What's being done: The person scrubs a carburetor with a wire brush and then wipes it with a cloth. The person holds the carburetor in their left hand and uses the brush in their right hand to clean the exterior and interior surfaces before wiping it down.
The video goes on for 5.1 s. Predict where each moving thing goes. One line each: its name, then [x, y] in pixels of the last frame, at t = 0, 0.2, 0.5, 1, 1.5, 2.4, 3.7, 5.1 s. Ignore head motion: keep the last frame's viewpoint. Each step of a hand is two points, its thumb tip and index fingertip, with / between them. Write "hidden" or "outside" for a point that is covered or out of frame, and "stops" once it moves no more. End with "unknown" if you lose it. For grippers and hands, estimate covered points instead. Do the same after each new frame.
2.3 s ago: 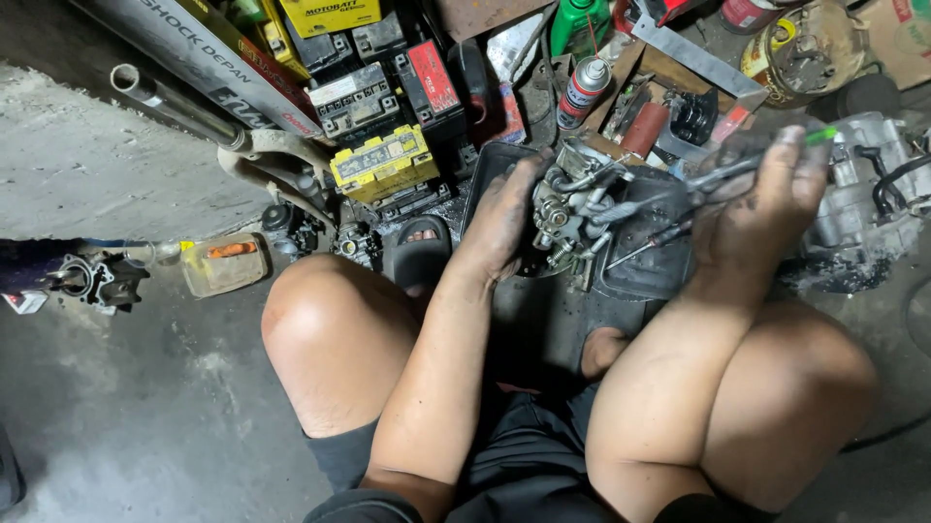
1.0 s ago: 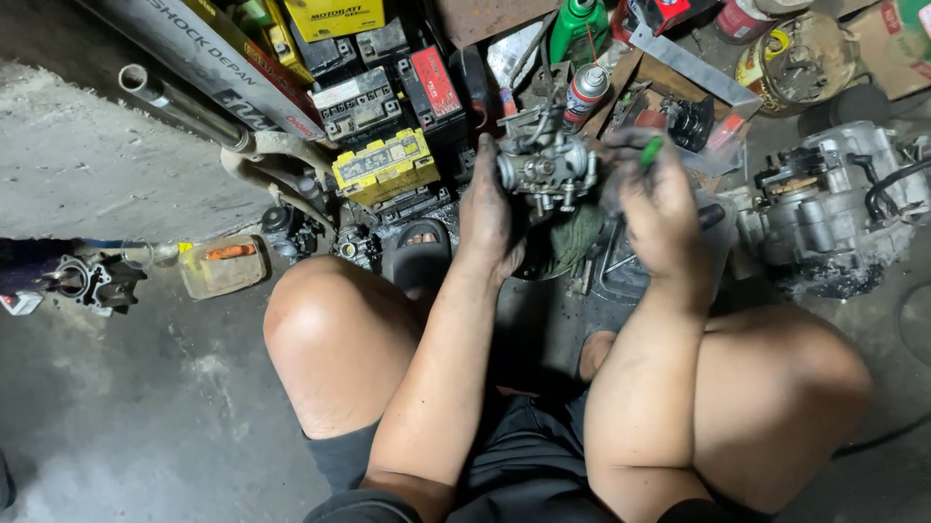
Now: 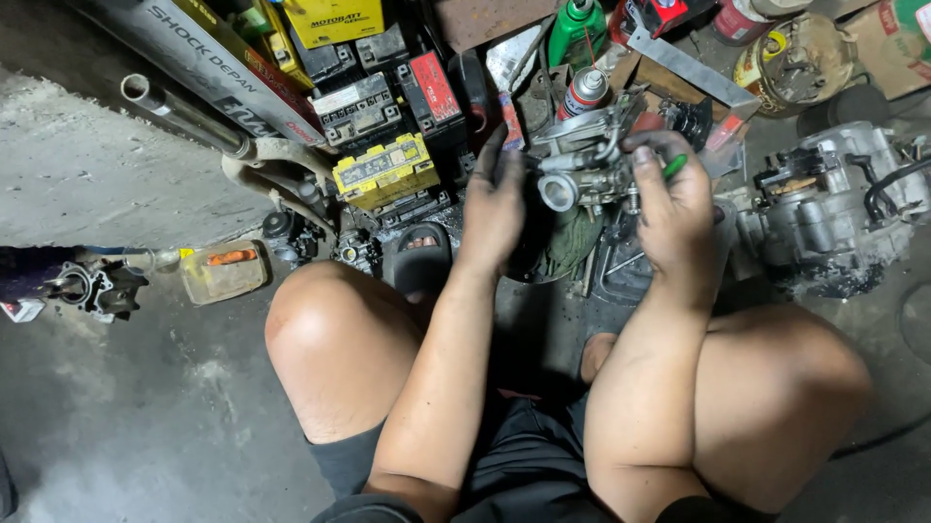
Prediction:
silver metal carburetor: [585, 163] [573, 189] [569, 200] [570, 204] [488, 144] [475, 142] [492, 145] [521, 161]
brush with green-tipped handle: [662, 174] [649, 179] [648, 183] [653, 175] [633, 164] [557, 139] [661, 154] [661, 165]
left hand: [515, 154]/[504, 127] [555, 150]/[524, 157] [569, 171]/[524, 170] [561, 167]/[534, 170] [434, 121]/[469, 125] [417, 140]/[457, 118] [443, 133]/[460, 122] [473, 134]/[487, 137]
right hand: [645, 158]/[630, 148] [617, 167]/[605, 159] [612, 169]/[598, 164] [606, 161]/[605, 147] [687, 125]/[656, 131] [573, 125]/[572, 102] [749, 132]/[715, 133] [747, 136]/[729, 143]

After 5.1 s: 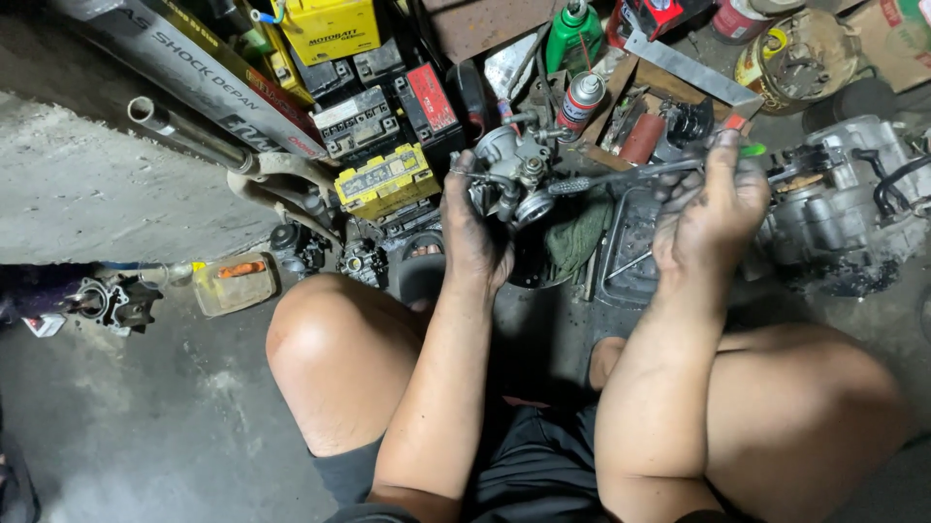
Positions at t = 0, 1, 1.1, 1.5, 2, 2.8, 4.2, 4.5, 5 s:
brush with green-tipped handle: [656, 170] [635, 171] [641, 170] [652, 168] [628, 186] [658, 171] [656, 173] [666, 171] [644, 183]
left hand: [466, 148]/[482, 149] [467, 157]/[504, 153] [464, 158]/[502, 149] [455, 157]/[494, 154] [521, 145]/[467, 155] [473, 155]/[523, 146] [460, 166]/[512, 142] [455, 171]/[502, 142] [472, 169]/[516, 145]
right hand: [741, 139]/[723, 145] [711, 138]/[692, 148] [714, 140]/[701, 143] [729, 141]/[716, 140] [681, 148]/[667, 153] [738, 139]/[728, 137] [737, 139]/[724, 137] [755, 142]/[746, 134] [723, 154]/[697, 150]

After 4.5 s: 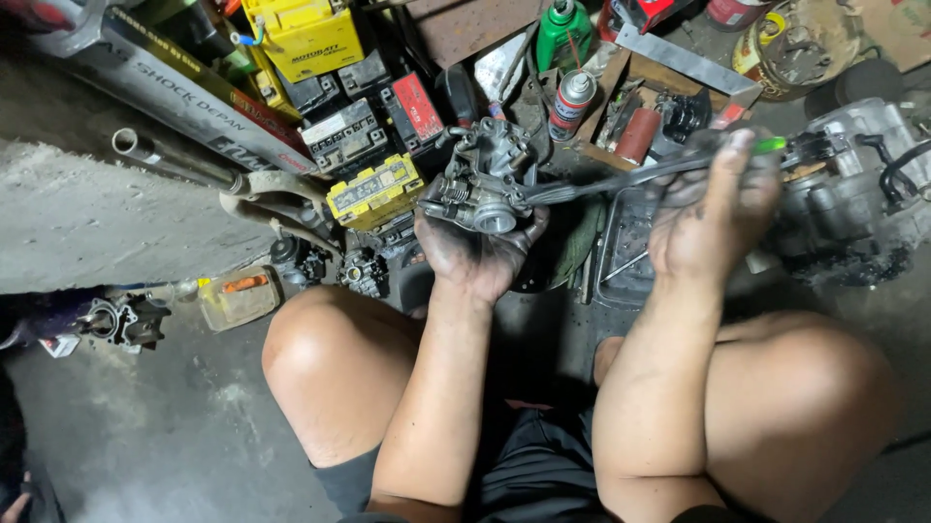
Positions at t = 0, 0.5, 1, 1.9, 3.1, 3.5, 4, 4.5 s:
silver metal carburetor: [489, 176] [502, 174] [493, 172] [496, 180] [549, 153] [542, 162] [500, 148] [509, 160]
brush with green-tipped handle: [653, 171] [629, 185] [658, 175] [685, 164] [619, 177] [616, 176] [690, 172] [659, 177]
left hand: [442, 179]/[487, 149] [461, 176]/[503, 150] [454, 170]/[494, 141] [459, 169]/[504, 145] [468, 158]/[515, 142] [532, 180]/[510, 150] [479, 169]/[483, 149] [489, 175]/[494, 160]
right hand: [742, 138]/[732, 131] [705, 153]/[682, 149] [730, 161]/[729, 144] [770, 140]/[767, 132] [584, 178]/[571, 151] [591, 162]/[584, 200] [753, 148]/[707, 134] [714, 154]/[720, 134]

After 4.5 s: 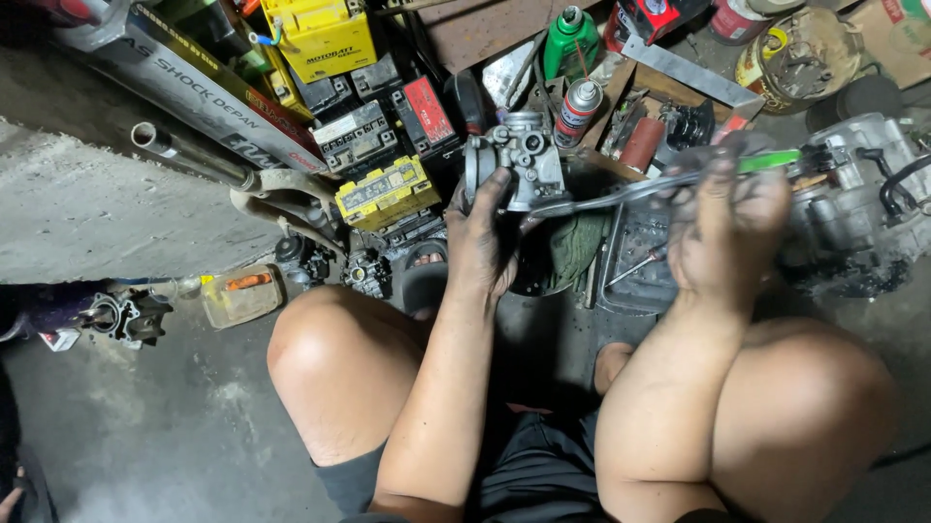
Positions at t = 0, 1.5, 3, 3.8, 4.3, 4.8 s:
silver metal carburetor: [516, 164] [532, 187] [534, 190] [530, 187] [545, 191] [547, 189]
brush with green-tipped handle: [665, 183] [708, 176] [696, 171] [695, 174] [715, 182] [754, 190]
left hand: [496, 178]/[501, 164] [515, 186]/[529, 192] [504, 189]/[526, 188] [504, 209]/[496, 199] [537, 212]/[507, 196] [548, 211]/[542, 188]
right hand: [719, 162]/[725, 143] [778, 161]/[789, 151] [779, 153]/[762, 159] [783, 158]/[783, 143] [797, 161]/[793, 157] [847, 183]/[839, 168]

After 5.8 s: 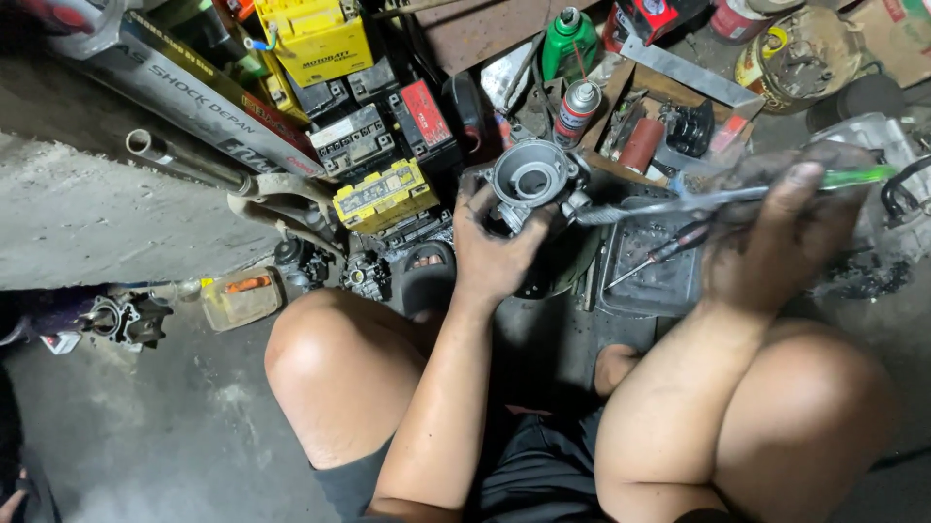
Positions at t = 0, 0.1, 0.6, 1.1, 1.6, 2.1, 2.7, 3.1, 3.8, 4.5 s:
silver metal carburetor: [535, 186] [539, 189] [555, 221] [562, 227] [559, 226] [567, 242] [575, 251] [562, 237] [577, 259] [577, 212]
brush with green-tipped handle: [732, 196] [748, 197] [745, 183] [730, 181] [726, 194] [733, 196] [736, 200] [739, 206] [743, 210] [700, 172]
left hand: [547, 216]/[519, 195] [539, 208]/[534, 185] [537, 218]/[539, 203] [538, 223]/[548, 212] [547, 229]/[534, 206] [541, 225]/[559, 212] [551, 232]/[568, 222] [540, 218]/[554, 217] [566, 254]/[554, 227] [573, 243]/[536, 199]
right hand: [806, 168]/[808, 154] [830, 177]/[840, 158] [825, 172]/[840, 150] [809, 160]/[810, 144] [802, 168]/[807, 150] [794, 184]/[813, 173] [813, 194]/[831, 171] [812, 194]/[816, 190] [813, 202]/[827, 173] [684, 168]/[666, 145]

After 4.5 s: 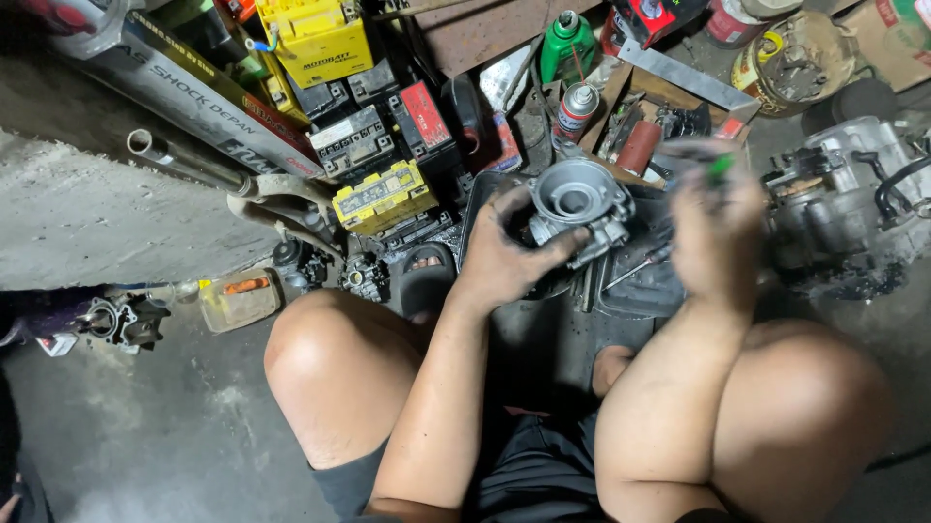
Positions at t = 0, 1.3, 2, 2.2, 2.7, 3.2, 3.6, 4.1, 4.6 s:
silver metal carburetor: [579, 212] [582, 221] [553, 205] [536, 191] [536, 177] [512, 165] [505, 159] [500, 157] [518, 170]
brush with green-tipped handle: [701, 173] [644, 211] [720, 190] [757, 182] [669, 211] [654, 218] [663, 226] [656, 206] [685, 188]
left hand: [575, 243]/[537, 199] [489, 159]/[526, 162] [528, 210]/[534, 164] [513, 209]/[505, 149] [511, 202]/[496, 151] [497, 192]/[467, 149] [508, 192]/[457, 143] [487, 186]/[452, 146] [483, 177]/[503, 171]
right hand: [685, 168]/[668, 145] [591, 246]/[600, 189] [761, 172]/[720, 149] [829, 183]/[794, 159] [738, 219]/[726, 202] [695, 214]/[723, 228] [694, 225]/[719, 232] [708, 214]/[717, 208] [752, 186]/[767, 166]

